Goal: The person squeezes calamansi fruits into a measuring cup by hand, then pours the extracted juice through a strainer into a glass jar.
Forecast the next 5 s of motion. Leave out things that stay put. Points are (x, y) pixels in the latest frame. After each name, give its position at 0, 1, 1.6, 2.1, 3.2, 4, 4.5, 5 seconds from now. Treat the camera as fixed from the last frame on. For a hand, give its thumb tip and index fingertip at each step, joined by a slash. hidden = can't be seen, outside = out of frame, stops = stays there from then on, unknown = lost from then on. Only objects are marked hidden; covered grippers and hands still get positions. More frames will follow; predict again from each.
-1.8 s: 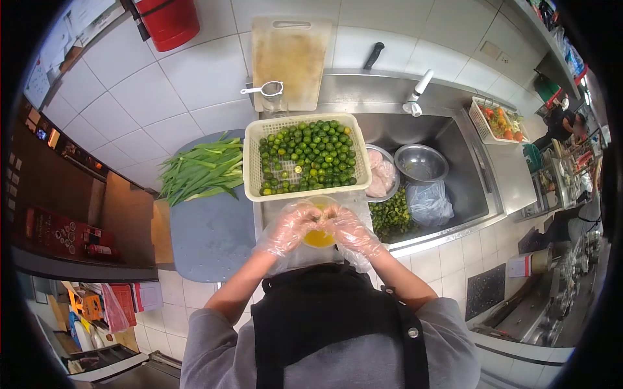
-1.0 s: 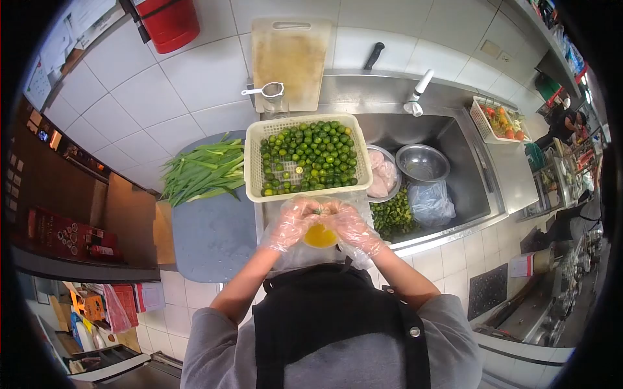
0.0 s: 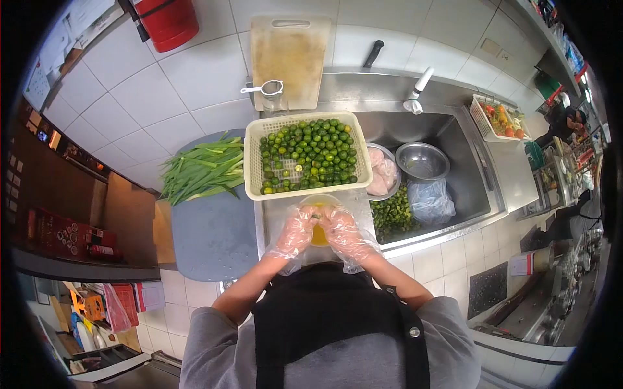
small green calamansi: hidden (323, 192) (317, 222) (320, 214) (314, 213) hidden hidden hidden
small green calamansi: hidden hidden hidden hidden hidden hidden (310, 164) (318, 203)
left hand: (315, 218)/(318, 210) (317, 192)/(320, 186) (315, 221)/(315, 215) (315, 215)/(317, 209) (312, 214)/(312, 210) (281, 158)/(281, 155) (310, 171)/(315, 162) (317, 208)/(318, 197)
right hand: (323, 218)/(318, 211) (328, 204)/(327, 186) (319, 224)/(317, 218) (322, 217)/(320, 209) (323, 219)/(323, 212) (420, 200)/(422, 185) (370, 195)/(366, 187) (323, 205)/(324, 205)

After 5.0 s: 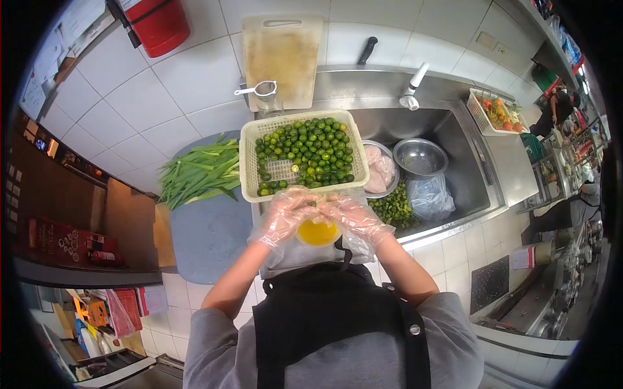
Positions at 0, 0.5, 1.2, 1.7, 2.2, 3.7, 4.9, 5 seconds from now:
small green calamansi: hidden hidden hidden hidden hidden (313, 180) (314, 215) (319, 214)
left hand: (313, 209)/(314, 198) (311, 216)/(310, 208) (314, 217)/(315, 206) (306, 206)/(307, 203) (287, 180)/(290, 177) (310, 184)/(313, 173) (312, 217)/(313, 210) (316, 219)/(315, 211)
right hand: (319, 205)/(320, 206) (310, 216)/(314, 208) (318, 209)/(316, 210) (320, 214)/(312, 208) (318, 210)/(317, 210) (345, 199)/(345, 190) (322, 216)/(325, 211) (325, 216)/(327, 213)

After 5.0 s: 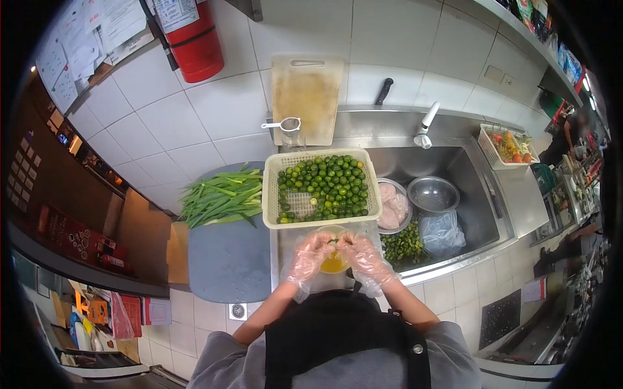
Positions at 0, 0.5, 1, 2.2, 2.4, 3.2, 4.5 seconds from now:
left hand: (331, 246)/(330, 239) (326, 245)/(327, 239) (323, 251)/(322, 249) (295, 219)/(289, 211) (302, 215)/(299, 207) (323, 238)/(324, 225) (328, 241)/(327, 239)
right hand: (339, 244)/(341, 241) (334, 251)/(335, 249) (332, 253)/(330, 250) (334, 243)/(336, 241) (400, 221)/(399, 213) (329, 232)/(329, 230) (330, 249)/(334, 245)

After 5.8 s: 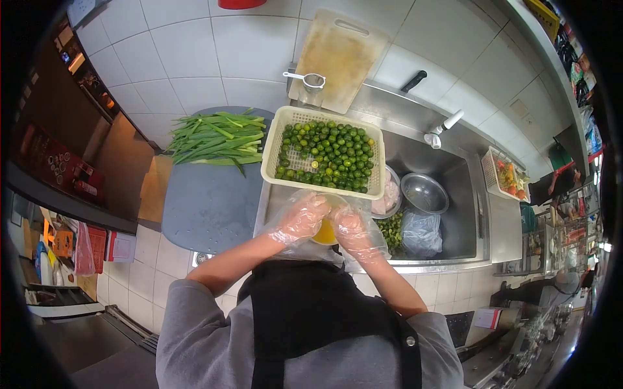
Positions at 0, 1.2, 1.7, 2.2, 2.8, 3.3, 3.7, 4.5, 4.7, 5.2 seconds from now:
small green calamansi: hidden hidden (334, 181) (332, 209) (327, 211) (329, 217) (369, 213) hidden hidden hidden
left hand: (319, 213)/(324, 208) (293, 171)/(294, 166) (331, 185)/(335, 176) (330, 213)/(334, 202) (322, 208)/(323, 207) (321, 218)/(324, 213) (306, 163)/(314, 161) (330, 214)/(337, 206) (329, 218)/(333, 211) (322, 208)/(322, 209)
right hand: (334, 215)/(331, 212) (326, 210)/(326, 205) (379, 212)/(382, 204) (331, 211)/(325, 203) (335, 215)/(332, 211) (331, 227)/(329, 223) (378, 217)/(375, 210) (334, 215)/(334, 207) (330, 219)/(328, 213) (335, 214)/(332, 210)

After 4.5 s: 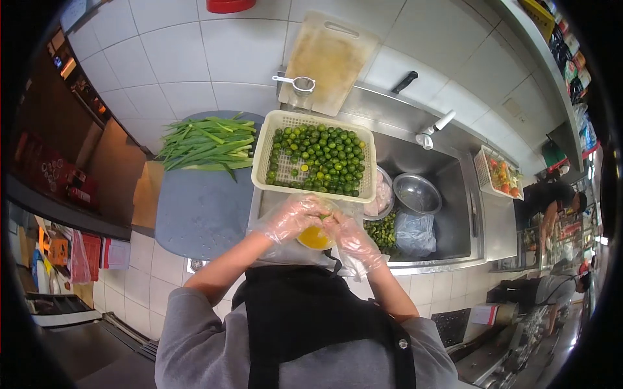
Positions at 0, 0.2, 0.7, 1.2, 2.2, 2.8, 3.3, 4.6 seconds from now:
small green calamansi: (322, 215) (322, 221) (319, 215) (320, 214) (393, 213) hidden hidden hidden
small green calamansi: hidden hidden hidden hidden hidden (329, 200) (326, 207) (319, 219)
left hand: (321, 220)/(328, 212) (320, 224)/(324, 217) (314, 213)/(313, 215) (316, 212)/(318, 209) (299, 169)/(301, 167) (324, 197)/(325, 194) (321, 213)/(322, 202) (315, 220)/(316, 216)
right hand: (325, 220)/(325, 212) (322, 224)/(320, 218) (327, 219)/(323, 215) (326, 217)/(323, 211) (396, 213)/(400, 207) (330, 205)/(331, 192) (330, 210)/(328, 205) (324, 225)/(322, 221)

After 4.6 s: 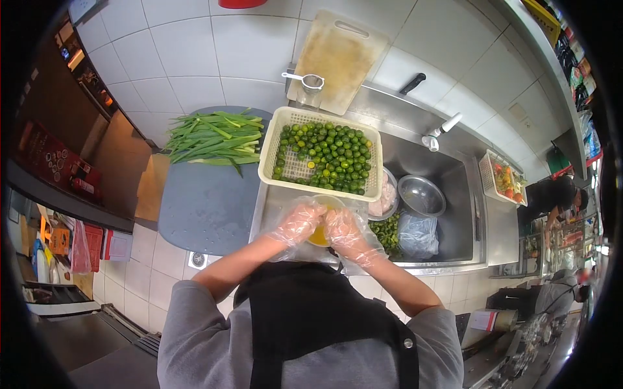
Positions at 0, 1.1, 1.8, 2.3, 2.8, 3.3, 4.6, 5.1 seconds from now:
small green calamansi: (324, 216) (326, 216) (369, 221) hidden hidden hidden hidden hidden
small green calamansi: hidden hidden hidden hidden (340, 193) (331, 213) stops
left hand: (320, 216)/(321, 213) (322, 216)/(322, 210) (357, 216)/(364, 214) (303, 159)/(306, 155) (334, 197)/(340, 183) (328, 220)/(332, 207) (325, 211)/(329, 204) (319, 212)/(322, 207)
right hand: (329, 221)/(328, 217) (325, 224)/(326, 220) (362, 215)/(358, 205) (408, 220)/(411, 211) (346, 197)/(348, 186) (333, 219)/(333, 207) (333, 216)/(335, 209) (338, 219)/(338, 213)

